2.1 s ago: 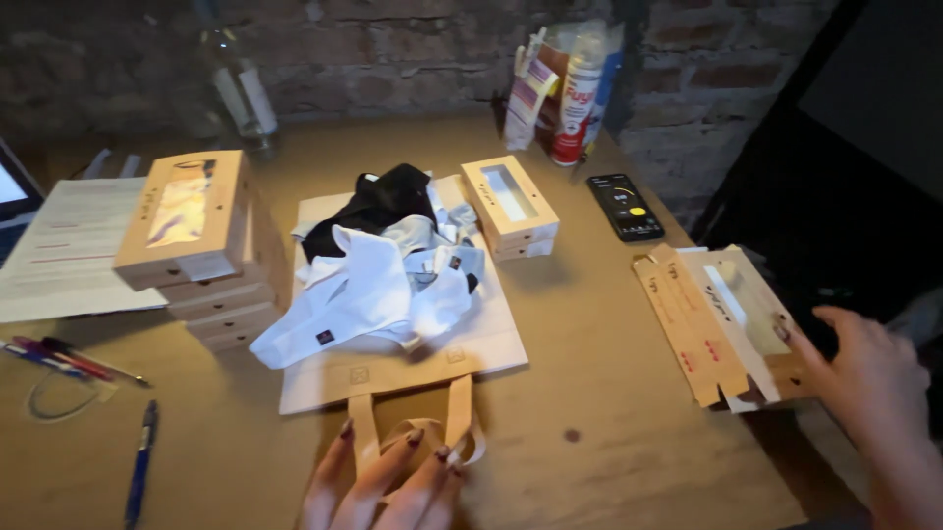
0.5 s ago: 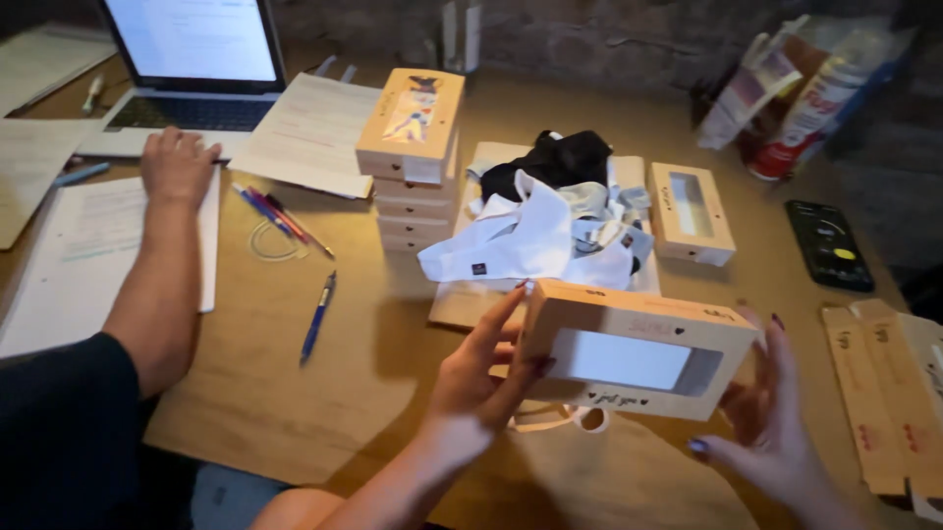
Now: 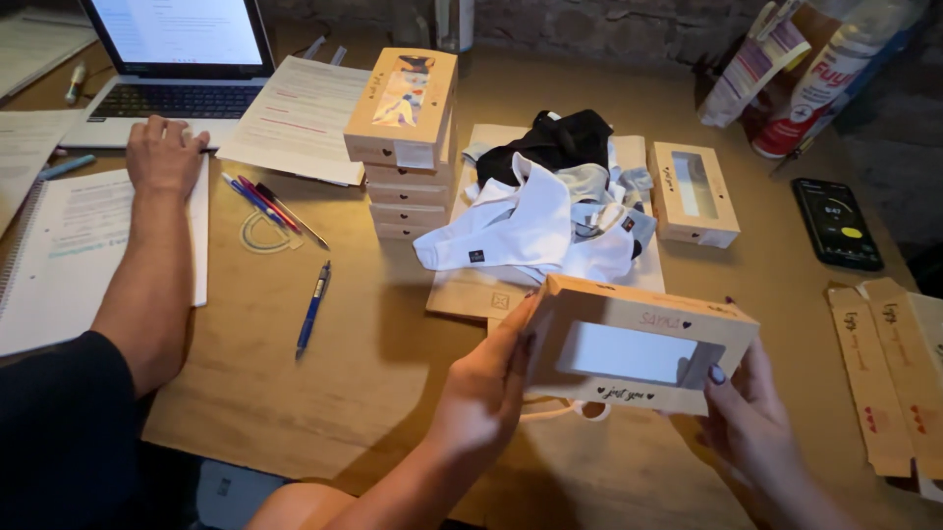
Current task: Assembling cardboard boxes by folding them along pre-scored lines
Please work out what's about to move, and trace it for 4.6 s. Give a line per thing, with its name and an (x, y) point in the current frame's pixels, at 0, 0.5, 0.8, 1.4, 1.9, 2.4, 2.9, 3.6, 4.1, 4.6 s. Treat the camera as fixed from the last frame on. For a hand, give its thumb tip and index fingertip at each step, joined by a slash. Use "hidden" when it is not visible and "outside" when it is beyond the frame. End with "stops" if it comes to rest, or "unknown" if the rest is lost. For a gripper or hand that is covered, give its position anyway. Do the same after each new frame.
kraft cardboard window box: (637, 350) (660, 360) (655, 354) (656, 382) (665, 365) (639, 388) (698, 330) (670, 325) (665, 330) (671, 362)
left hand: (518, 357)/(532, 291) (534, 347)/(544, 343) (525, 340)/(515, 294) (546, 385)/(557, 378) (537, 352)/(545, 345) (528, 346)/(548, 344) (541, 358)/(557, 353) (536, 352)/(544, 353) (563, 364)/(565, 331) (570, 385)/(595, 369)
right hand: (707, 377)/(721, 316) (723, 367)/(723, 322) (727, 369)/(728, 321) (725, 382)/(727, 338) (721, 372)/(729, 321) (717, 374)/(716, 323) (759, 352)/(748, 325) (728, 365)/(714, 332) (724, 404)/(745, 367) (702, 435)/(733, 412)

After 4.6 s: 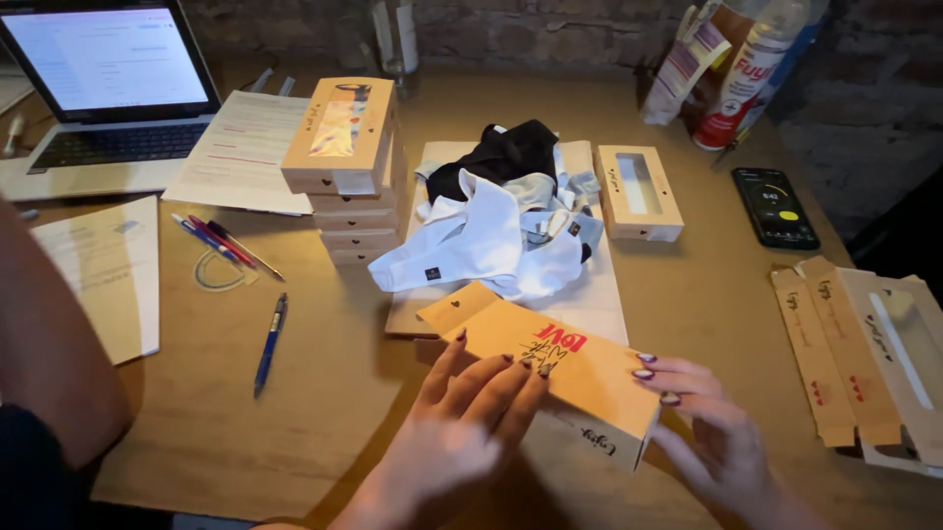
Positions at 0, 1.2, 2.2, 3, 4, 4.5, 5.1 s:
kraft cardboard window box: (557, 375) (556, 374) (560, 371) (550, 364) (554, 377) (529, 350) (532, 357)
left hand: (516, 397)/(539, 378) (524, 399)/(544, 383) (519, 399)/(536, 379) (514, 410)/(538, 379) (532, 415)/(552, 401) (531, 391)/(542, 379) (551, 409)/(559, 398)
right hand: (651, 430)/(674, 406) (654, 427)/(684, 421) (682, 434)/(706, 420) (648, 447)/(655, 415) (670, 396)/(660, 382) (680, 424)/(658, 423) (644, 441)/(645, 441)

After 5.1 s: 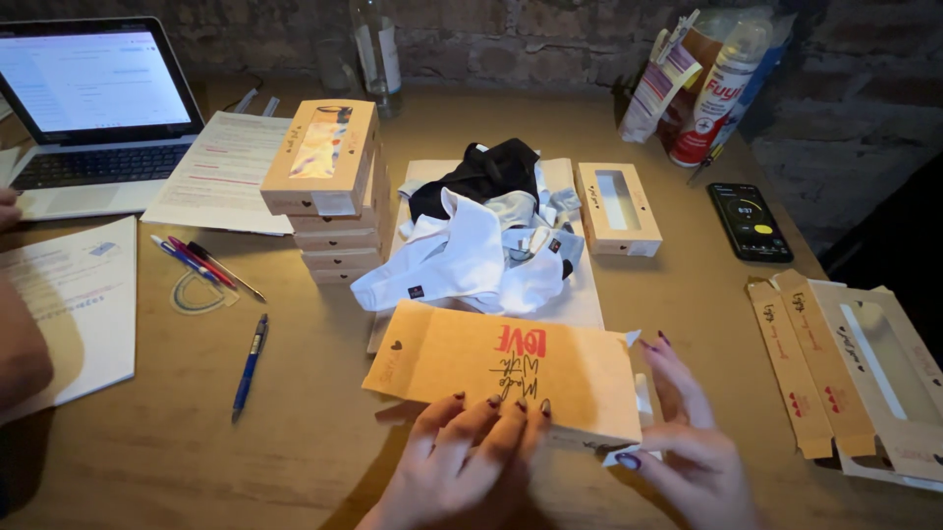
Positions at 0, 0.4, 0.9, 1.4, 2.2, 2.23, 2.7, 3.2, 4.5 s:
kraft cardboard window box: (513, 374) (516, 376) (497, 337) (559, 411) (581, 420) (586, 423) (561, 417) (567, 419) (607, 450)
left hand: (531, 426)/(539, 415) (538, 429)/(546, 411) (432, 383)/(423, 357) (537, 458)/(536, 418) (540, 456)/(550, 406) (542, 461)/(556, 414) (520, 432)/(536, 424) (522, 431)/(530, 438) (477, 442)/(500, 412)
right hand: (625, 456)/(626, 455) (638, 450)/(635, 459) (673, 422)/(665, 370) (616, 436)/(581, 426) (623, 433)/(616, 373) (630, 428)/(625, 363) (637, 395)/(618, 373) (606, 423)/(595, 398) (705, 412)/(678, 390)

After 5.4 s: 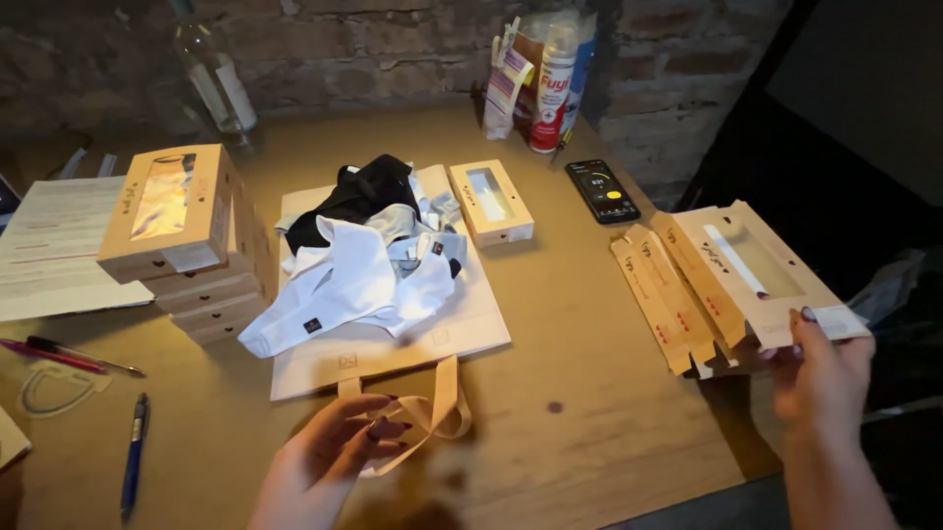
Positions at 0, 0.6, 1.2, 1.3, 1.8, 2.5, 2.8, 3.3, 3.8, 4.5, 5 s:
kraft cardboard window box: (744, 275) (689, 280) stops
kraft cardboard window box: (491, 202) (491, 202) (491, 202) (491, 202) (479, 197) (455, 319) (443, 364) (475, 361) (484, 359) (486, 368) (487, 367)
left hand: (369, 429)/(387, 410) (375, 426)/(393, 408) (380, 434)/(391, 419) (383, 438)/(389, 422) (380, 441)/(385, 440) (279, 399)/(303, 355) (368, 414)/(348, 360) (374, 414)/(363, 365) (383, 423)/(369, 372) (365, 436)/(385, 418) (353, 405)/(343, 361)
right hand: (798, 315)/(830, 310) (832, 341)/(837, 343) (566, 332)/(554, 314) (531, 272)/(540, 244) (474, 236)/(515, 199) (542, 398)/(540, 283) (539, 415)/(524, 320) (546, 344)/(545, 282) (560, 327)/(554, 278) stops

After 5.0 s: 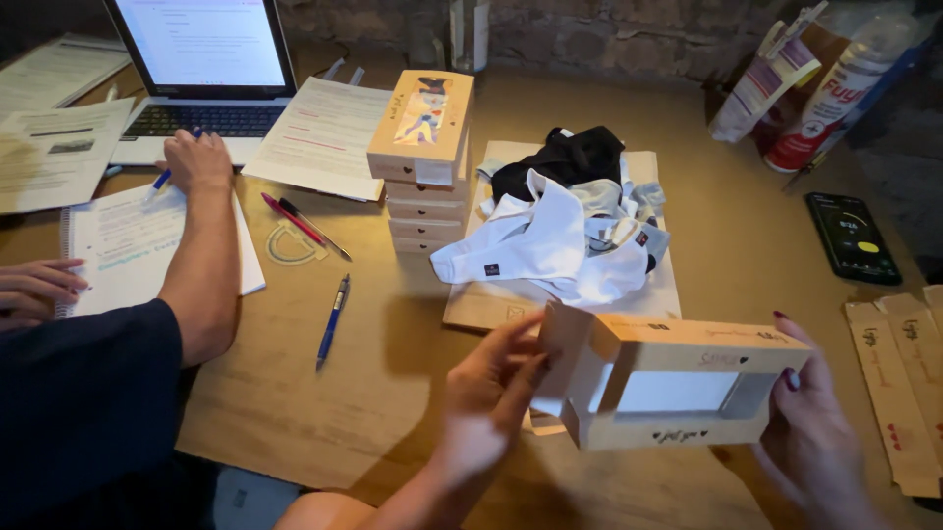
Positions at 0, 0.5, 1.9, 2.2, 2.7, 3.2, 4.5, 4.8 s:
kraft cardboard window box: (682, 383) (678, 403) (666, 395) (666, 399) (661, 408) (709, 357) (686, 325) (625, 385)
left hand: (543, 361)/(544, 317) (569, 398)/(577, 341) (557, 374)/(551, 337) (551, 366)/(550, 331) (551, 366)/(564, 363) (576, 400)/(584, 377) (521, 368)/(532, 328) (639, 422)/(647, 400)
right hand: (776, 370)/(774, 320) (771, 393)/(786, 339) (761, 389)/(756, 330) (762, 386)/(756, 332) (760, 394)/(750, 336) (807, 369)/(813, 318) (776, 380)/(788, 355) (721, 463)/(728, 420)

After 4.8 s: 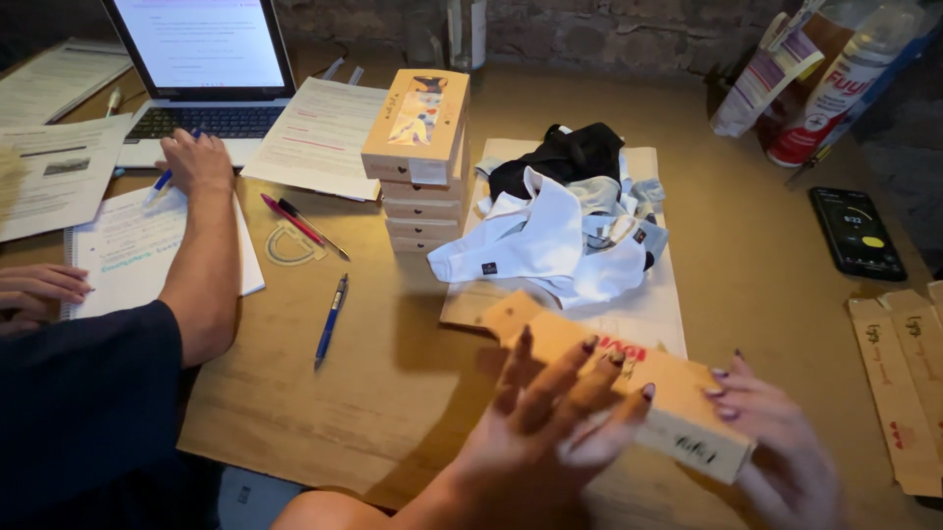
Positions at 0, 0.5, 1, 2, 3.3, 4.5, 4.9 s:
kraft cardboard window box: (619, 386) (597, 387) (607, 391) (596, 383) (583, 375) (607, 402) (697, 302)
left hand: (634, 423)/(640, 401) (587, 401)/(605, 391) (596, 402)/(614, 400) (573, 388)/(600, 384) (606, 403)/(617, 395) (667, 511)/(702, 493) (652, 467)/(661, 442)
right hand: (718, 463)/(725, 420) (702, 464)/(735, 410) (713, 452)/(728, 424) (696, 475)/(707, 437) (715, 439)/(686, 441) (708, 422)/(702, 413) (753, 383)/(735, 368)

